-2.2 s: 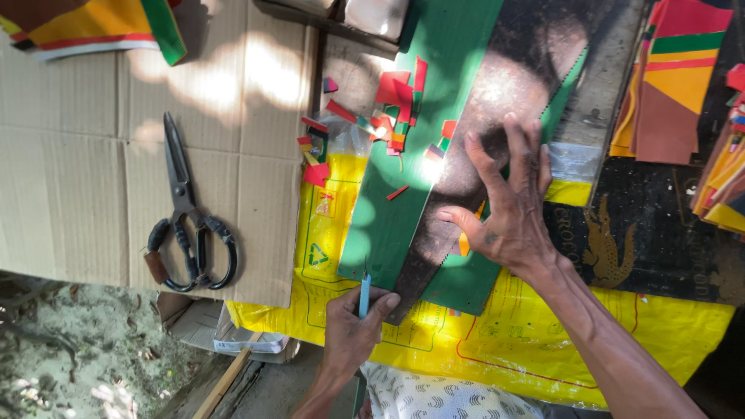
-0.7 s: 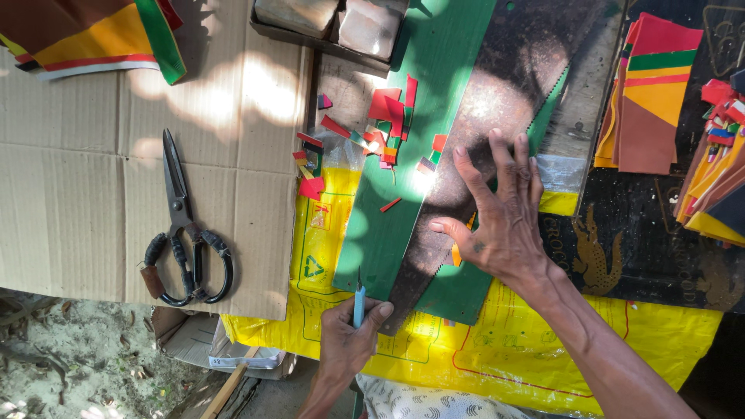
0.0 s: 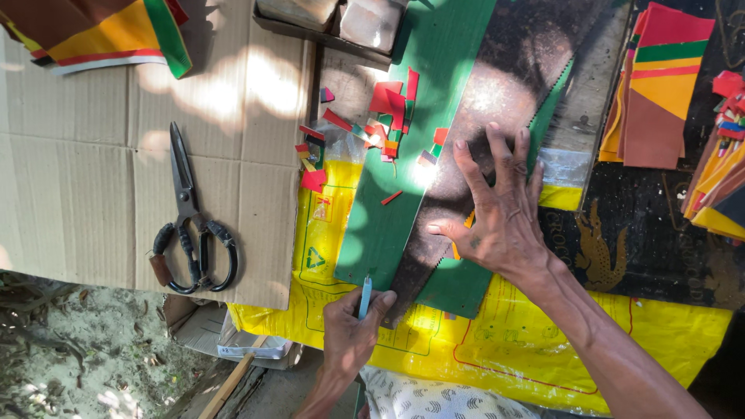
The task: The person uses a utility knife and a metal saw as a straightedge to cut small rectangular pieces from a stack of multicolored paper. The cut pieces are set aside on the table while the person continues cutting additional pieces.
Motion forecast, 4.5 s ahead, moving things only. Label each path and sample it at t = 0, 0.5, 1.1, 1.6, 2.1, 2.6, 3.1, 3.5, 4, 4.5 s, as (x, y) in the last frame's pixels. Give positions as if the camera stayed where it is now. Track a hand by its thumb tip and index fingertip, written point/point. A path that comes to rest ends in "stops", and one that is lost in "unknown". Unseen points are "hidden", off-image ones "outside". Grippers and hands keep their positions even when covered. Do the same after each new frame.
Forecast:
light blue utility knife: (365, 296) (344, 277) (432, 172) (433, 164) (437, 164) (426, 203) (413, 228) (415, 236) (416, 209) (440, 155)
metal hand saw blade: (477, 140) (481, 138) (491, 128) (491, 122) (493, 121) (491, 124) (488, 121) (488, 123) (488, 125) (493, 119)
left hand: (391, 298)/(391, 304) (348, 286)/(355, 275) (437, 172)/(441, 176) (440, 156)/(439, 168) (438, 164)/(437, 166) (427, 198)/(426, 201) (411, 241)/(413, 232) (412, 252)/(414, 245) (411, 222)/(414, 213) (442, 154)/(439, 157)
right hand: (436, 236)/(456, 147) (438, 224)/(456, 146) (452, 215)/(459, 146) (453, 216)/(457, 145) (455, 217)/(460, 142) (439, 225)/(462, 141) (440, 227)/(462, 141) (432, 232)/(463, 140) (435, 228)/(459, 143) (460, 212)/(461, 136)

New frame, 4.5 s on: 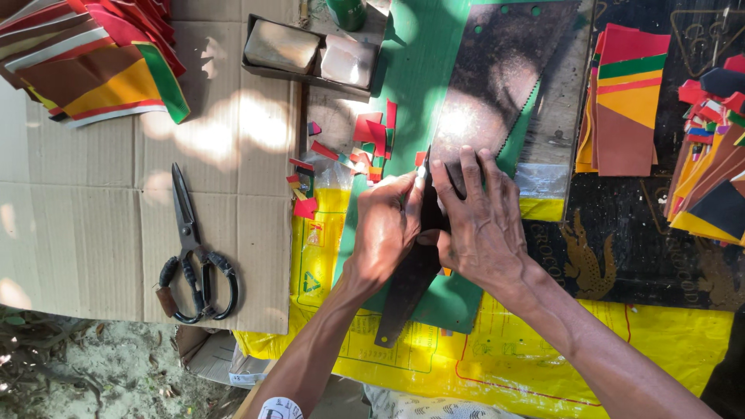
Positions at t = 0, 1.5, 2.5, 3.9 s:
light blue utility knife: (419, 180) (400, 230) (419, 192) (415, 185)
left hand: (421, 180)/(419, 182) (395, 241)/(398, 231) (417, 200)/(418, 204) (415, 186)/(419, 178)
right hand: (445, 234)/(438, 161) (423, 247)/(436, 166) (441, 241)/(439, 165) (431, 234)/(435, 164)

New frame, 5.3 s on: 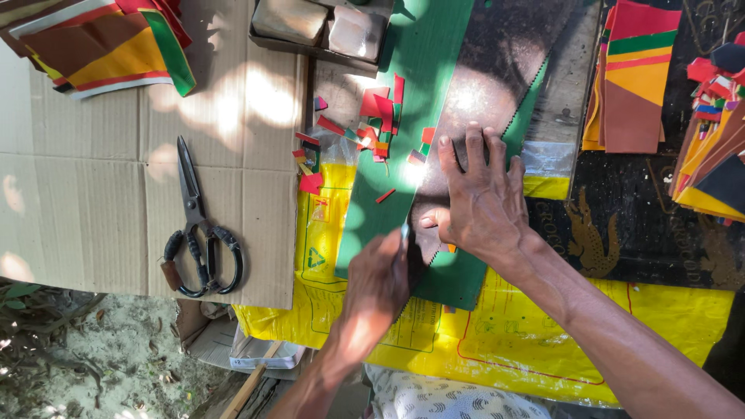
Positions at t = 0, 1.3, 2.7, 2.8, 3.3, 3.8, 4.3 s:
light blue utility knife: (404, 235) (427, 156) (391, 250) (407, 205) (428, 156) (428, 158) (427, 164)
left hand: (401, 244)/(412, 230) (426, 161)/(427, 167) (392, 260)/(396, 249) (403, 220)/(408, 209) (427, 159)/(428, 161) (426, 168)/(426, 171) (423, 178)/(428, 177)
right hand: (427, 226)/(446, 137) (438, 212)/(441, 139) (434, 211)/(439, 144) (436, 209)/(441, 145) (444, 204)/(444, 139) stops

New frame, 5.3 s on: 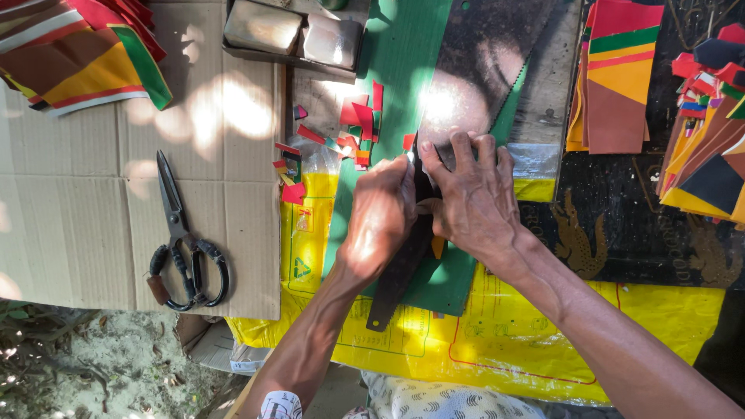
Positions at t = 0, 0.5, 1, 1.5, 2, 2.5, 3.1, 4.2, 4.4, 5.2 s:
light blue utility knife: (410, 162) (395, 218) (410, 159) (409, 169) (381, 169) (391, 125) (403, 175) (397, 213) (397, 212) (386, 265)
left hand: (408, 170)/(409, 172) (390, 238)/(395, 223) (408, 168)/(412, 166) (403, 181)/(406, 183) (387, 180)/(385, 185) (401, 133)/(393, 134) (403, 190)/(408, 189) (395, 221)/(399, 212) (396, 221)/(400, 213) (385, 270)/(389, 257)
right hand: (428, 211)/(424, 146) (422, 208)/(426, 149) (429, 212)/(424, 147) (430, 210)/(425, 147) (423, 210)/(423, 145) (423, 210)/(423, 147) (424, 211)/(422, 145) (421, 224)/(424, 175) stops

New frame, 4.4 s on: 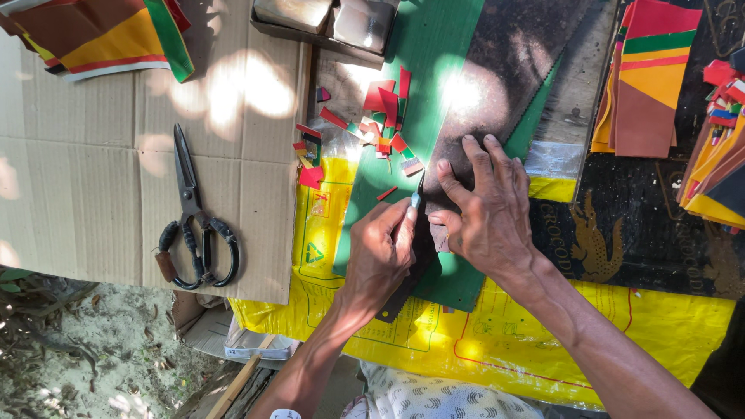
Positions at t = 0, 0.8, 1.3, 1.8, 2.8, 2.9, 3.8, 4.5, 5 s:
light blue utility knife: (414, 203) (400, 256) (401, 160) (307, 183) (410, 212) (411, 212) (380, 223) (366, 154) (365, 307)
left hand: (414, 211)/(418, 204) (398, 261)/(403, 248) (415, 167)/(394, 162) (326, 183)/(315, 185) (411, 220)/(418, 217) (410, 218)/(412, 221) (399, 221)/(385, 206) (370, 151)/(362, 151) (394, 312)/(371, 310)
right hand: (436, 217)/(443, 168) (434, 218)/(444, 169) (437, 220)/(444, 171) (429, 220)/(437, 170) (429, 236)/(430, 191) (431, 233)/(430, 191) (427, 236)/(443, 176) (430, 235)/(443, 182) (444, 238)/(468, 199)

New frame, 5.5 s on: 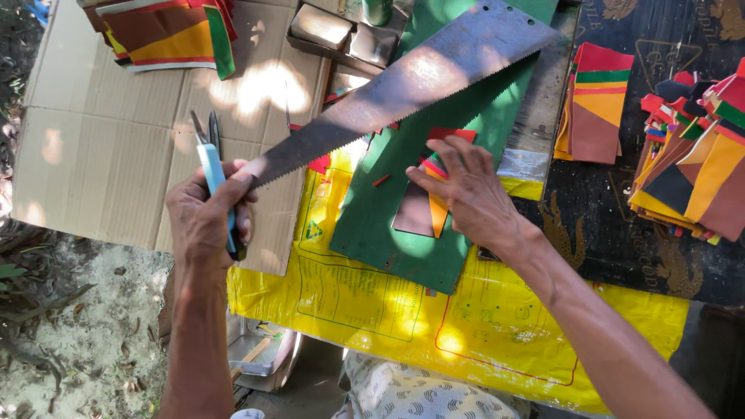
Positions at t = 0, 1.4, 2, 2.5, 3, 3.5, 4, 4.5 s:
light blue utility knife: (214, 175) (250, 173) (257, 175) (359, 304) (366, 305) (371, 292) stops
metal hand saw blade: (390, 99) (408, 102) (412, 106) (468, 151) (464, 147) stops
multicolored paper stack: (431, 186) (445, 179) (441, 170) (417, 171) stops
left hand: (245, 173)/(247, 167) (272, 179)/(277, 180) (277, 180)/(284, 188) (381, 310)/(381, 320) (385, 304)/(387, 301) (390, 289)/(394, 291) (388, 293)/(392, 296) (390, 292)/(391, 297)
right hand: (457, 206)/(418, 175) (433, 240)/(454, 202) (429, 228)/(451, 187) (473, 189)/(498, 162) (438, 191)/(449, 155) (442, 174)/(450, 144) stops

